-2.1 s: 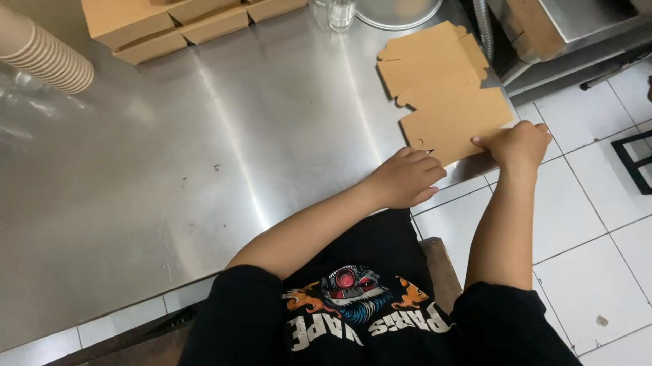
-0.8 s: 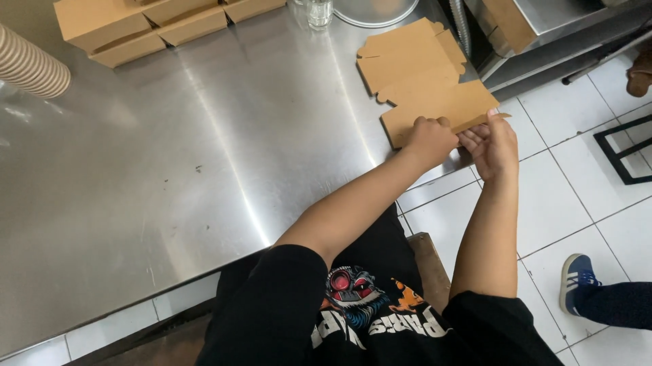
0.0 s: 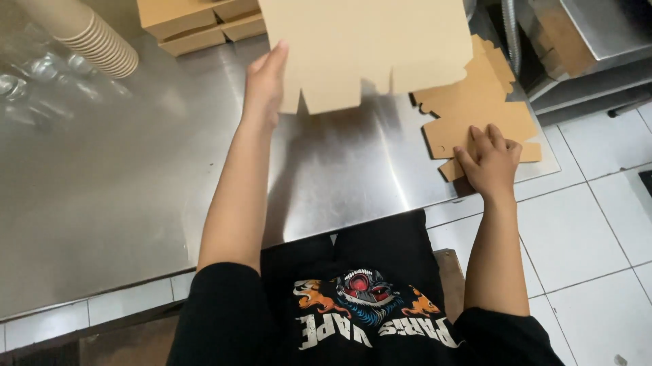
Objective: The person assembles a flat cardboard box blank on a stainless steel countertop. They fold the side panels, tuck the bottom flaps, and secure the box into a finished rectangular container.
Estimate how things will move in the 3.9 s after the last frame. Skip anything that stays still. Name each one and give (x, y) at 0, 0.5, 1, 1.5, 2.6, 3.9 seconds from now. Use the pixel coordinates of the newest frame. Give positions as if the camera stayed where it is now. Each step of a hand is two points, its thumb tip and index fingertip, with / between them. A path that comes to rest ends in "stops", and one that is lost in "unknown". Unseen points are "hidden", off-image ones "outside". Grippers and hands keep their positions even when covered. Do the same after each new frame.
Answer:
die-cut kraft cardboard box blank: (362, 46) (293, 131) (297, 138) (298, 133) (286, 141) (287, 142)
left hand: (284, 44)/(297, 47) (237, 152)/(224, 143) (244, 154)/(233, 142) (243, 151)/(236, 143) (332, 162)/(327, 133) (334, 160)/(327, 134)
right hand: (458, 148)/(470, 132) (391, 148)/(414, 123) (341, 149)/(377, 112) (340, 144)/(360, 116) (329, 142)/(334, 117) (344, 174)/(345, 153)

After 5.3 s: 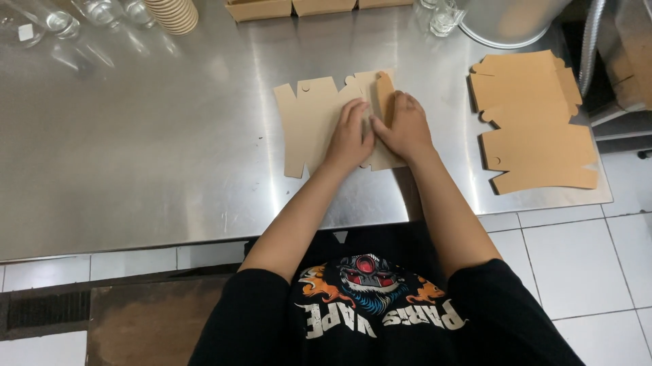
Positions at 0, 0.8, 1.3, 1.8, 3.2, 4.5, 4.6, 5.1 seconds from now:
die-cut kraft cardboard box blank: (338, 122) (357, 119) (356, 120) (334, 123) stops
left hand: (369, 130)/(367, 104) (322, 145)/(299, 95) (307, 148)/(286, 96) (311, 144)/(288, 97) (348, 148)/(346, 121) stops
right hand: (373, 119)/(395, 98) (427, 118)/(429, 123) (417, 116)/(412, 105) (334, 172)/(348, 126) (351, 185)/(377, 144) (346, 161)/(374, 127) (343, 140)/(370, 110) (351, 181)/(378, 141)

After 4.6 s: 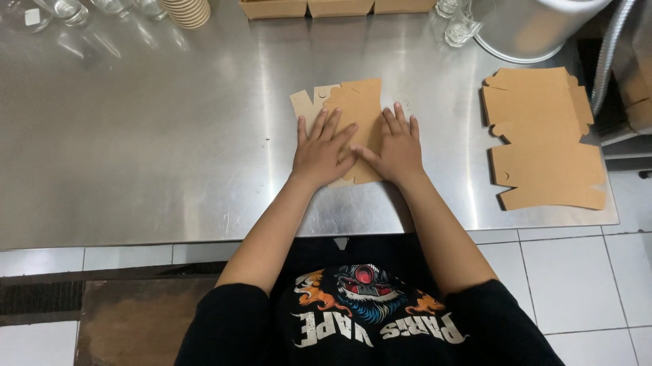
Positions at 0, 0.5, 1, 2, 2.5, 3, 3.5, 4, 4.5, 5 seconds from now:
die-cut kraft cardboard box blank: (348, 129) (348, 130) (349, 129) (349, 130) (348, 131) (381, 123) (346, 123) (342, 129) stops
left hand: (356, 154)/(356, 128) (356, 154)/(355, 127) (357, 156)/(354, 128) (353, 149)/(352, 121) (336, 142)/(340, 118) (342, 158)/(338, 131) (340, 159)/(334, 118) (356, 154)/(356, 131) stops
right hand: (352, 148)/(381, 118) (358, 189)/(387, 151) (348, 129)/(377, 104) (352, 136)/(379, 105) (384, 177)/(385, 134) (417, 139)/(411, 139) (374, 161)/(371, 134) (339, 191)/(362, 144) (341, 144)/(370, 114) (350, 171)/(375, 134)

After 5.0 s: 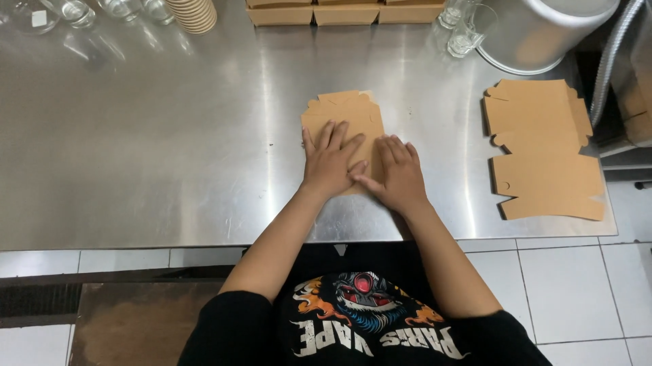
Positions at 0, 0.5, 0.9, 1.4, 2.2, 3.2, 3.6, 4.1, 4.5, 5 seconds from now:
die-cut kraft cardboard box blank: (346, 139) (345, 137) (342, 136) (345, 128) (372, 126) (367, 167) (361, 177) (360, 174) (366, 174) (367, 172)
left hand: (363, 164)/(362, 139) (354, 159)/(357, 133) (308, 170)/(300, 153) (315, 179)/(302, 161) (405, 173)/(387, 140) (349, 140)/(356, 110) (346, 139)/(349, 129) (342, 127)/(337, 123) (346, 147)/(335, 127) (340, 144)/(333, 127)
right hand: (353, 179)/(378, 143) (350, 155)/(374, 122) (355, 203)/(374, 139) (375, 165)/(363, 141) (405, 156)/(402, 155) (375, 134)/(375, 98) (375, 144)/(371, 131) (352, 135)/(357, 129) (361, 133)/(375, 117) (385, 134)/(400, 119)

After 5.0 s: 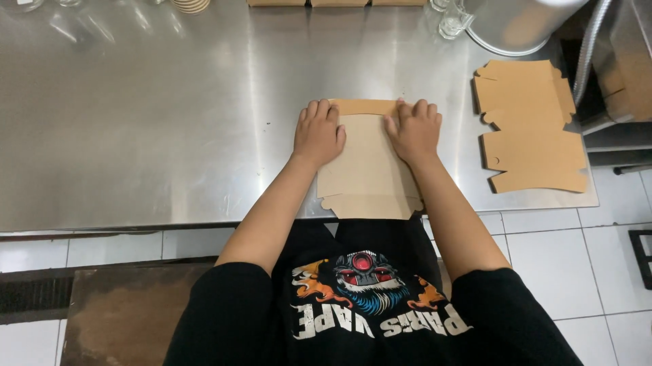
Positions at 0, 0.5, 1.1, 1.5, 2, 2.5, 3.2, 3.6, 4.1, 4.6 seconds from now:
die-cut kraft cardboard box blank: (369, 158) (372, 157) (370, 156) (365, 156) (368, 157) (362, 135) (360, 130) (362, 128) (373, 116) (371, 115)
left hand: (343, 129)/(335, 112) (341, 129)/(338, 110) (341, 127)/(337, 109) (340, 126)/(335, 109) (355, 105)/(348, 88) (326, 72)/(311, 51) (336, 175)/(310, 148) (326, 177)/(304, 161) (333, 154)/(316, 139) (379, 176)/(378, 154)
right hand: (387, 119)/(402, 105) (343, 117)/(349, 108) (344, 113)/(348, 107) (377, 111)/(391, 103) (433, 108)/(445, 93) (420, 178)/(430, 179) (387, 179)/(425, 158) (400, 178)/(434, 152) (399, 161)/(433, 142) (394, 162)/(394, 153)

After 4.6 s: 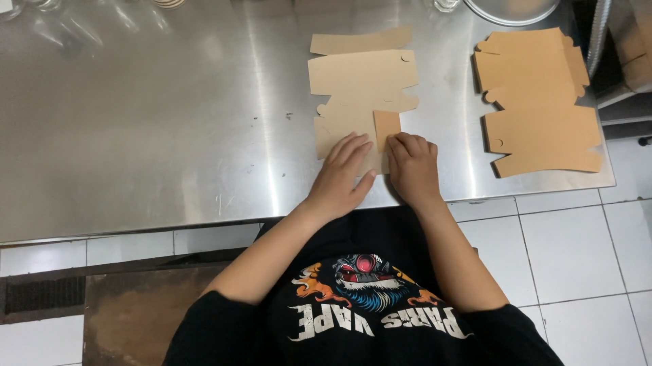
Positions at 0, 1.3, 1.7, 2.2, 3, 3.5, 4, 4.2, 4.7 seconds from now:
left hand: (373, 169)/(372, 145) (389, 165)/(391, 147) (389, 167)/(392, 149) (388, 166)/(391, 147) (388, 165)/(391, 146) (389, 165)/(392, 147) (314, 174)/(302, 158) (305, 167)/(305, 159) (307, 159)/(307, 153)
right hand: (392, 151)/(391, 141) (397, 122)/(399, 122) (402, 154)/(401, 151) (398, 130)/(398, 129) (398, 129)/(399, 131) (399, 131)/(400, 131) (375, 152)/(424, 115) (390, 153)/(424, 118) (342, 162)/(338, 145)

